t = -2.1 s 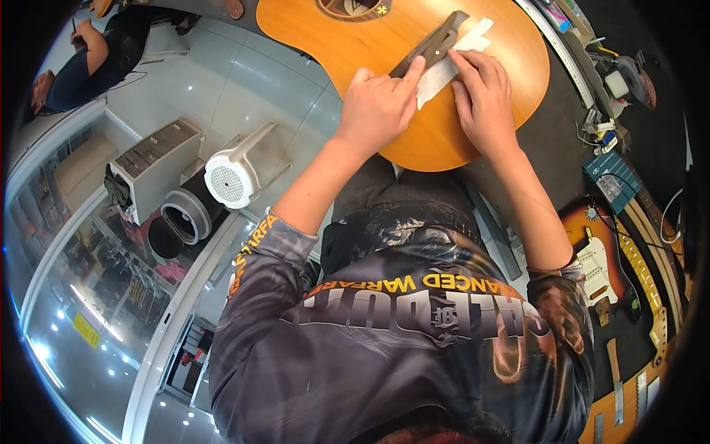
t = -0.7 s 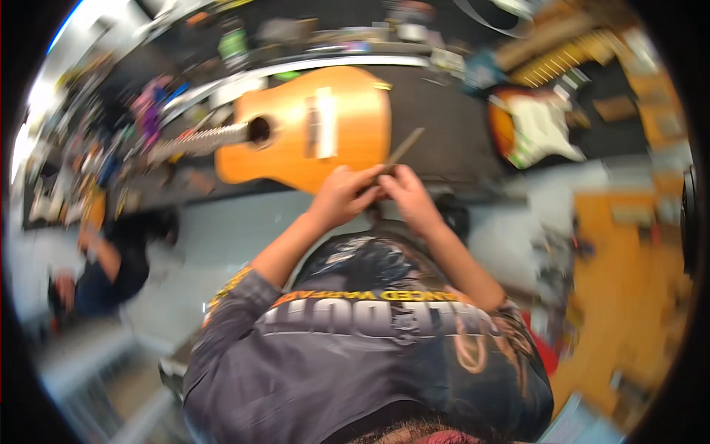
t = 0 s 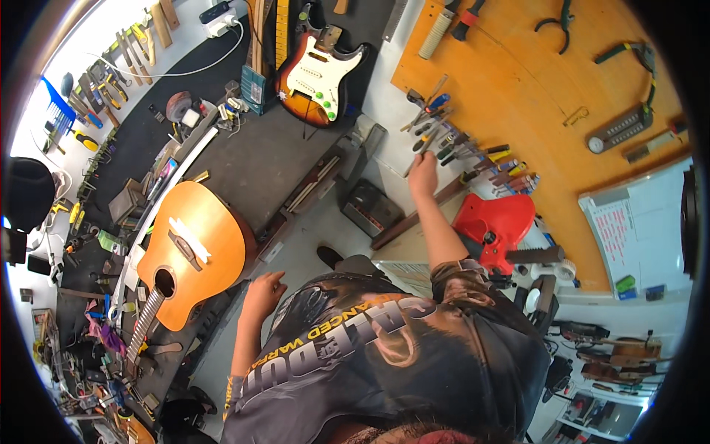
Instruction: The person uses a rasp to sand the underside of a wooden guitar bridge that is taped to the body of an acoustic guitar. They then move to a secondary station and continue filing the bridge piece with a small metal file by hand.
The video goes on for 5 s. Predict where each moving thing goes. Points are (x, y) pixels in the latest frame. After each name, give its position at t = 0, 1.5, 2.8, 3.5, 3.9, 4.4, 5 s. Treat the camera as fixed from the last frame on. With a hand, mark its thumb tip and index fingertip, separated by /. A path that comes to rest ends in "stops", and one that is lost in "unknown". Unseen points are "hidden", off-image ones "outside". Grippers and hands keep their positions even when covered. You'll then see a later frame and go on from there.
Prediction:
acoustic guitar: (173, 266) (173, 266) (170, 283) (184, 274) (197, 266) (174, 278) (179, 276)
left hand: (285, 286)/(282, 271) (295, 391)/(298, 391) (163, 358)/(157, 368) (166, 357)/(163, 367) (170, 359)/(162, 367) (204, 373)/(192, 378) (252, 347)/(248, 347)
right hand: (417, 151)/(423, 152) (296, 240)/(285, 243) (172, 315)/(158, 310) (171, 329)/(152, 324) (182, 336)/(173, 338) (196, 257)/(183, 260) (281, 214)/(284, 193)

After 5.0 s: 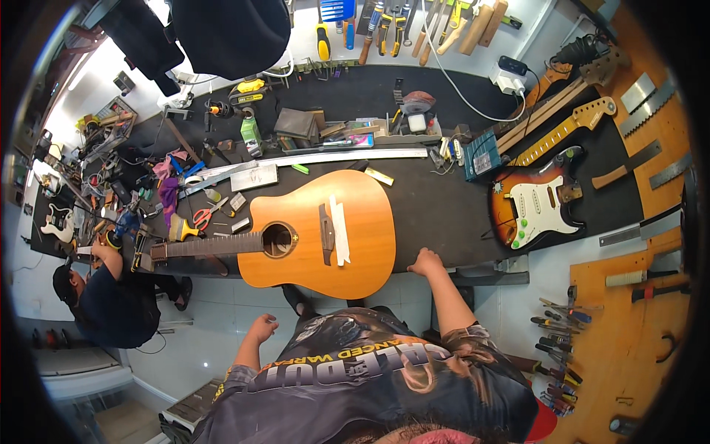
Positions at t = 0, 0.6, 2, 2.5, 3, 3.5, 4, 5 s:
grey metal file with wooden handle: (429, 31) (424, 34) (328, 227) (328, 232) (324, 223) (324, 226) (326, 238) (325, 227)
left hand: (278, 322)/(274, 317) (279, 346)/(275, 342) (333, 253)/(328, 234) (330, 267)/(329, 244) (328, 257)/(326, 235) (328, 263)/(326, 242) (330, 277)/(326, 257) (329, 265)/(327, 243)
right hand: (408, 265)/(424, 252) (405, 44)/(419, 41) (344, 224)/(344, 214) (337, 224)/(339, 216) (336, 208)/(340, 206) (338, 206)/(343, 205) (340, 218)/(344, 216) (338, 208)/(343, 207)

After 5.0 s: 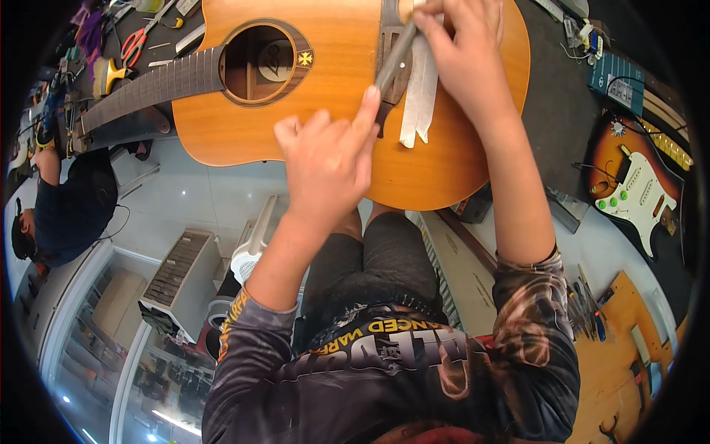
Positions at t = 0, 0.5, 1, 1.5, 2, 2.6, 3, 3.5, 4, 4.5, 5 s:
grey metal file with wooden handle: (398, 52) (396, 91) (396, 40) (394, 44) (392, 42) (388, 66) (379, 47) (374, 51) (376, 66) (373, 121) (374, 101)
left hand: (368, 128)/(379, 85) (359, 164)/(370, 126) (370, 116)/(378, 74) (370, 115)/(374, 74) (374, 122)/(377, 79) (376, 147)/(373, 109) (379, 107)/(369, 70) (374, 130)/(361, 88) (368, 144)/(357, 104) (364, 195)/(353, 159) (364, 181)/(358, 142)
right hand: (427, 18)/(439, 20) (419, 45)/(425, 39) (426, 13)/(436, 12) (422, 7)/(433, 5) (417, 7)/(428, 5) (406, 29)/(416, 23) (393, 11)/(400, 4) (387, 9)/(399, 3) (396, 26)/(405, 17) (392, 80)/(403, 73) (388, 54)/(389, 44)

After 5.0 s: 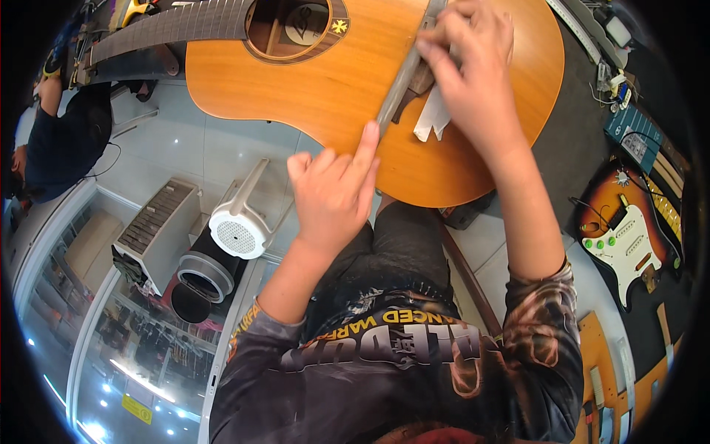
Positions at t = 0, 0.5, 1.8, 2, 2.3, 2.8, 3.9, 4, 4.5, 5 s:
grey metal file with wooden handle: (401, 85) (408, 74) (434, 40) (441, 31) (437, 48) (439, 43) (439, 50) (425, 69) (445, 26) (430, 52)
left hand: (369, 163)/(373, 122) (374, 151)/(380, 109) (388, 110)/(404, 69) (388, 89)/(409, 48) (376, 107)/(404, 71) (373, 88)/(408, 51) (368, 97)/(405, 68) (358, 110)/(391, 80) (382, 68)/(419, 38) (361, 101)/(392, 73)
right hand: (427, 44)/(431, 35) (438, 40)/(445, 34) (471, 9)/(483, 11) (475, 12)/(485, 14) (474, 28)/(486, 30) (474, 27)/(483, 26) (485, 37)/(494, 41) (468, 54)/(479, 58) (485, 18)/(495, 22) (471, 36)/(484, 39)

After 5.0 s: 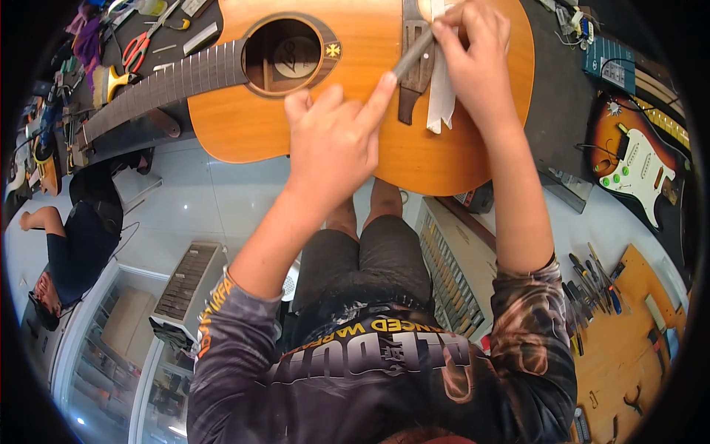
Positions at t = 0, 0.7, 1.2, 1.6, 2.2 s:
grey metal file with wooden handle: (415, 52) (414, 37) (419, 56) (422, 29) (419, 53)
left hand: (368, 115)/(388, 81) (373, 99)/(392, 63) (374, 119)/(396, 84) (386, 84)/(403, 51) (375, 113)/(394, 80)
right hand: (444, 26)/(457, 26) (441, 8)/(453, 10) (446, 32)/(458, 33) (448, 10)/(458, 11) (448, 28)/(457, 29)

